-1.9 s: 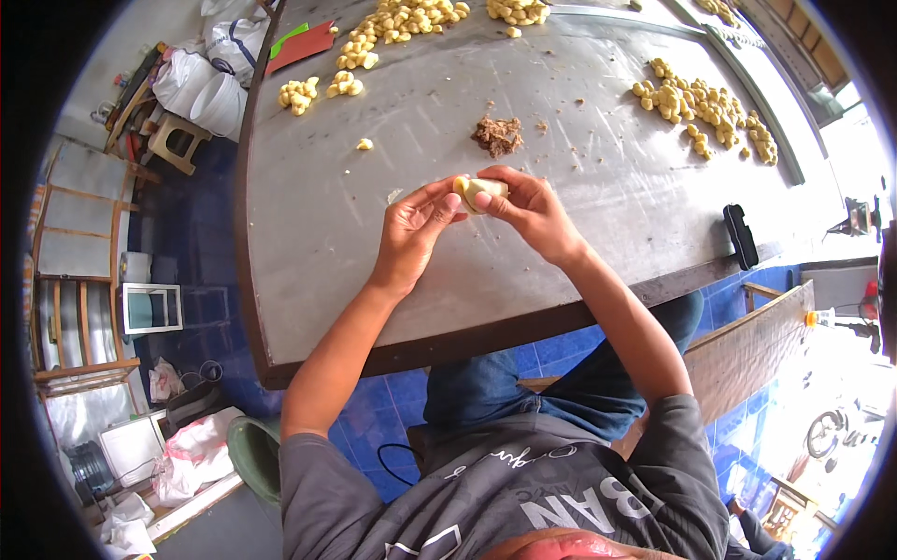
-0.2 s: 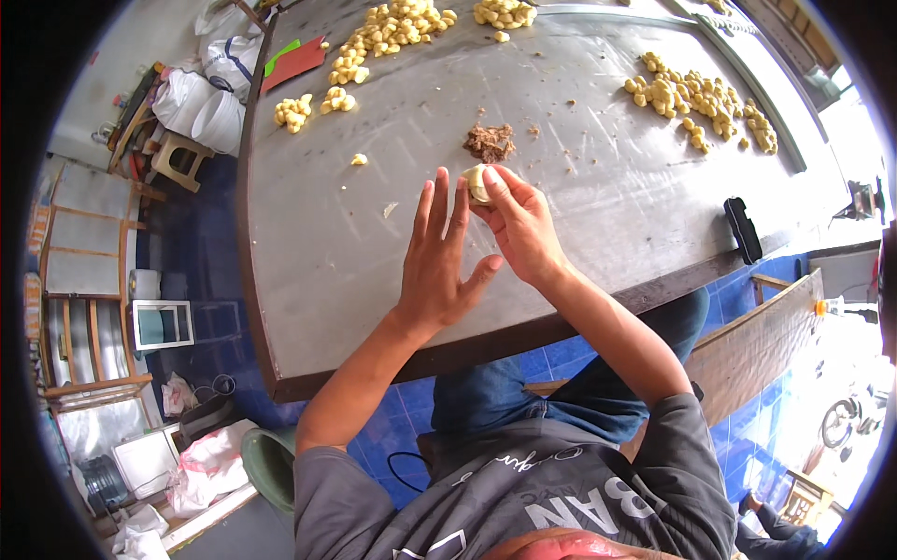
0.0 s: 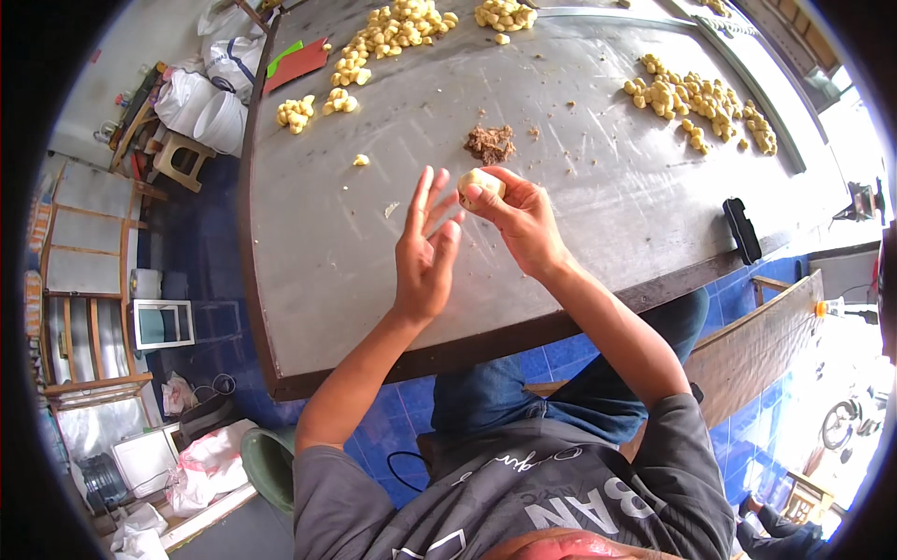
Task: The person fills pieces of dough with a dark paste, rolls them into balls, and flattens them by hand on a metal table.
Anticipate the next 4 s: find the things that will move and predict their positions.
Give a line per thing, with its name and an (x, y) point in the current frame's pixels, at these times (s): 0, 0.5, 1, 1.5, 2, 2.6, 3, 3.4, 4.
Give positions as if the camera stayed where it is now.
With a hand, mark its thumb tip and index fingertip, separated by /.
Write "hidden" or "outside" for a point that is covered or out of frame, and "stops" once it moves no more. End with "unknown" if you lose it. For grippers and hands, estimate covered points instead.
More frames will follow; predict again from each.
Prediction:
pale dough ball with dark filling: (479, 186) (471, 205) (457, 204) (448, 204) (448, 210) (468, 215) (482, 228) (479, 240) (473, 229)
left hand: (464, 231)/(434, 172) (445, 207)/(461, 195) (444, 212)/(453, 190) (427, 201)/(466, 196) (433, 210)/(466, 196) (462, 234)/(460, 191) (476, 249)/(474, 211) (484, 258)/(481, 225) (469, 244)/(464, 230)
right hand: (479, 182)/(465, 178) (457, 220)/(456, 192) (462, 226)/(465, 180) (455, 236)/(458, 179) (458, 223)/(454, 197) (476, 235)/(468, 198) (484, 243)/(479, 210) (493, 248)/(484, 233) (475, 269)/(484, 200)

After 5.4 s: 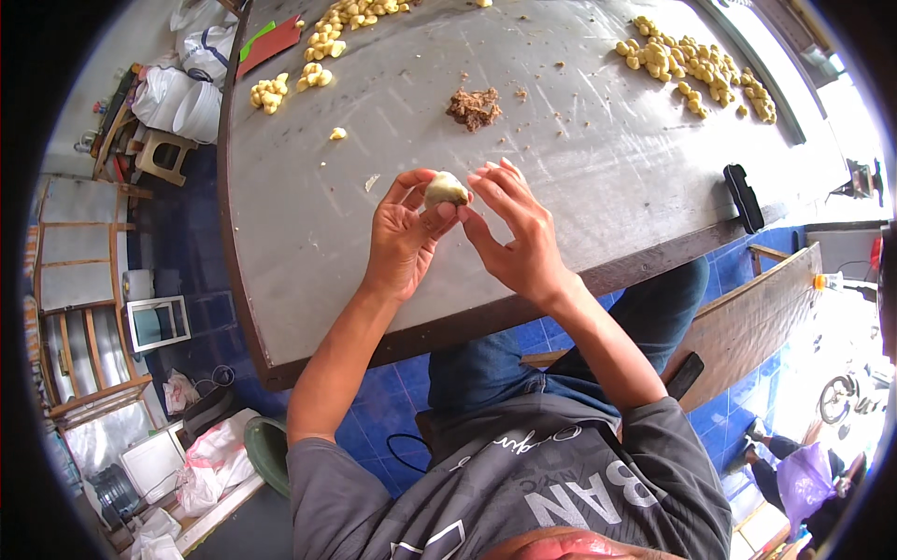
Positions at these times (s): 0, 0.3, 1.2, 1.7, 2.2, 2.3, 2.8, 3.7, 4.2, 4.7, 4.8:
left hand: (445, 211)/(433, 174) (444, 209)/(434, 175) (446, 206)/(452, 174) (446, 207)/(459, 174) (446, 206)/(451, 173) (445, 206)/(451, 174) (440, 204)/(447, 173) (441, 205)/(449, 176) (431, 201)/(444, 172) (422, 194)/(454, 176) (419, 193)/(457, 179)
right hand: (463, 214)/(461, 191) (464, 218)/(460, 200) (467, 204)/(474, 163) (464, 214)/(474, 159) (463, 225)/(458, 205) (461, 227)/(460, 207) (450, 237)/(454, 209) (446, 249)/(455, 196) (440, 256)/(446, 206) (443, 248)/(451, 198) (438, 249)/(447, 194)

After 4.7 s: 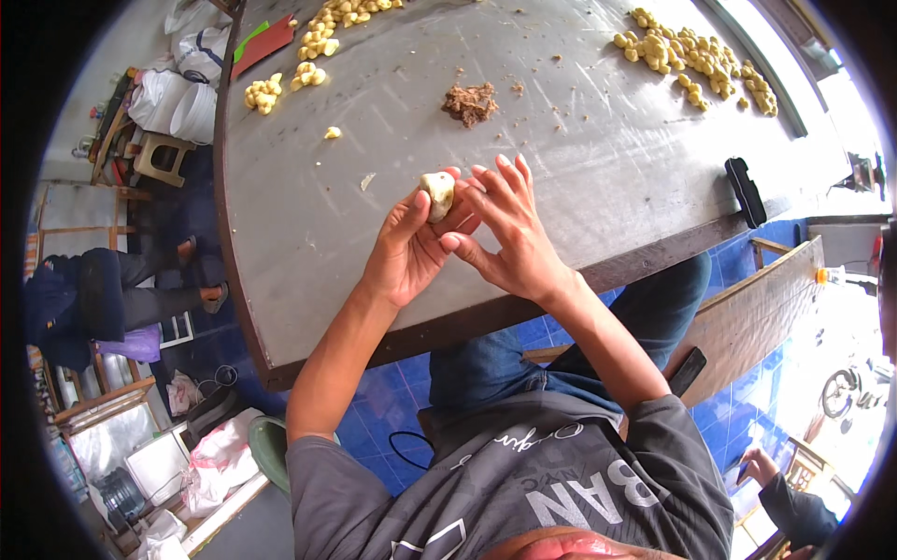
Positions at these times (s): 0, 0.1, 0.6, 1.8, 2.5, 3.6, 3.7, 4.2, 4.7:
pale dough ball with dark filling: (437, 195) (439, 196) (448, 203) (493, 230) (470, 226) (480, 212) (478, 206) (452, 195) (447, 196)
left hand: (417, 193)/(450, 174) (414, 193)/(452, 177) (432, 207)/(458, 179) (492, 244)/(479, 177) (490, 247)/(476, 178) (485, 238)/(471, 169) (481, 230)/(467, 165) (448, 208)/(437, 158) (444, 202)/(428, 153)
right hand: (439, 248)/(447, 197) (435, 249)/(443, 193) (445, 242)/(463, 163) (484, 252)/(464, 220) (462, 244)/(449, 204) (472, 232)/(450, 204) (467, 223)/(447, 195) (448, 218)/(417, 183) (441, 223)/(417, 187)

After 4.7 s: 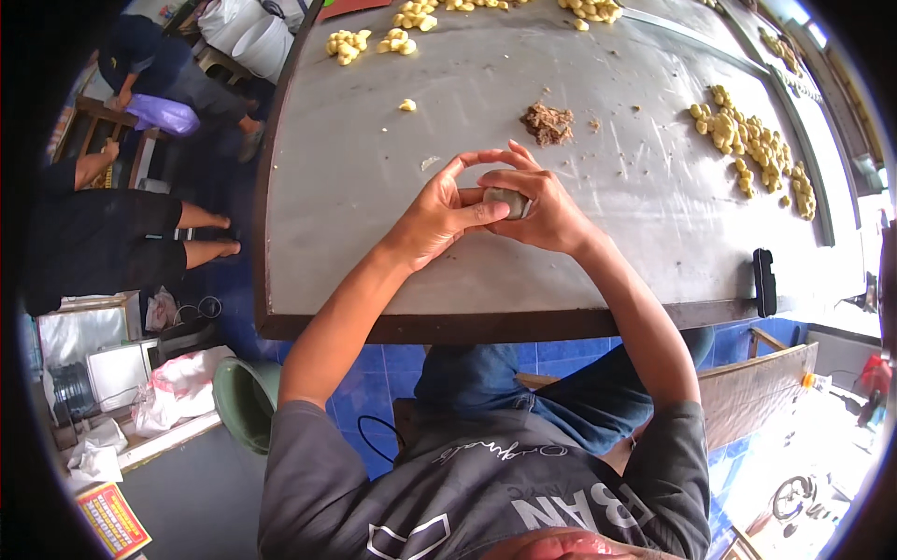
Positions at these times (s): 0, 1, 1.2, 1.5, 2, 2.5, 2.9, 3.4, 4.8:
pale dough ball with dark filling: (505, 203) (504, 205) (503, 204) (491, 201) (485, 198) (479, 196) (470, 196) (463, 192) hidden
left hand: (505, 208)/(499, 157) (505, 210)/(501, 157) (503, 212)/(502, 157) (501, 221)/(495, 154) (496, 248)/(508, 181) (492, 231)/(499, 161) (472, 213)/(494, 183) (468, 208)/(476, 175) (492, 231)/(493, 158)
right hand: (489, 226)/(478, 185) (486, 235)/(478, 190) (485, 239)/(477, 189) (509, 211)/(531, 119) (525, 172)/(569, 98) (533, 164)/(570, 97) (536, 160)/(572, 95) (536, 159)/(572, 96) (543, 159)/(563, 104)

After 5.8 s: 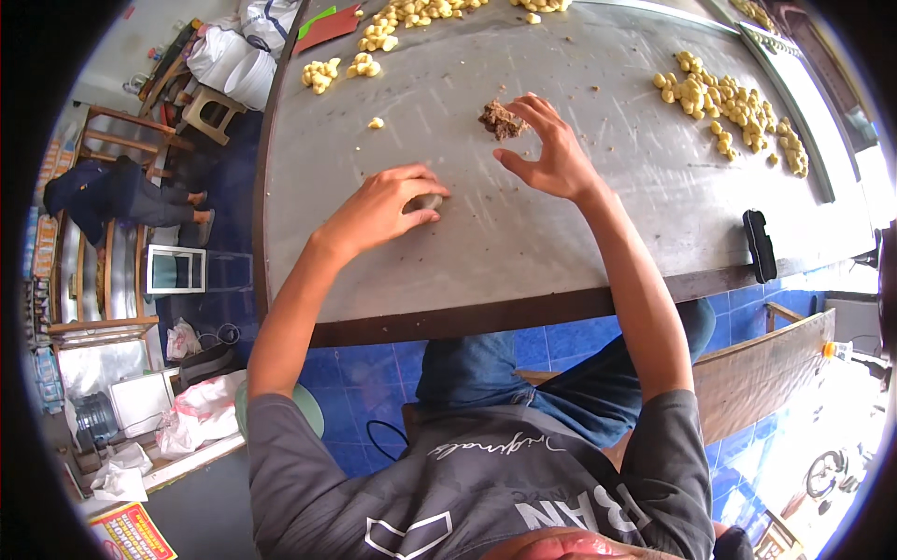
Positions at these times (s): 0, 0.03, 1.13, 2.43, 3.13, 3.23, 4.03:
pale dough ball with dark filling: (426, 204) (424, 202) (414, 200) (413, 187) (406, 190) (405, 183) (412, 176)
left hand: (439, 212)/(447, 185) (435, 218)/(446, 188) (428, 216)/(437, 178) (422, 201)/(410, 129) (422, 204)/(424, 177) (420, 198)/(418, 171) (417, 191)/(429, 166)

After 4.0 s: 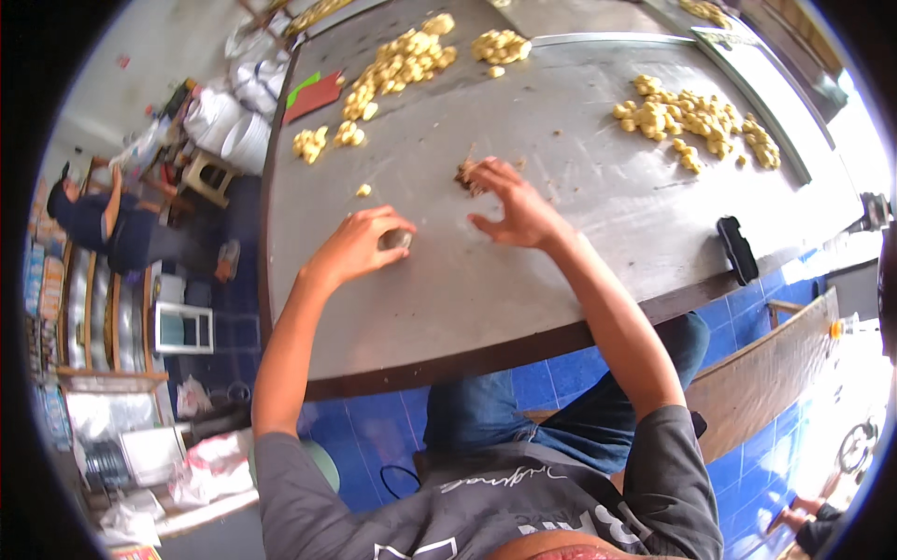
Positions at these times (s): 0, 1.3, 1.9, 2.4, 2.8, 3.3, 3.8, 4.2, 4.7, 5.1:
pale dough ball with dark filling: (397, 239) (519, 12) (527, 30) stops
left hand: (402, 253)/(410, 229) (522, 11)/(519, 10) (521, 6)/outside (473, 178)/(466, 133) (494, 167)/(485, 133) (473, 175)/(482, 157) (464, 180)/(471, 170) (463, 186)/(473, 175) (443, 201)/(451, 192) (438, 205)/(450, 193)
right hand: (472, 220)/(467, 176) (614, 190)/(611, 170) (622, 187)/(620, 166) (705, 344)/(714, 334) (684, 398)/(691, 393) (625, 409)/(636, 409) (628, 411)/(638, 410) (636, 426)/(645, 424) stops

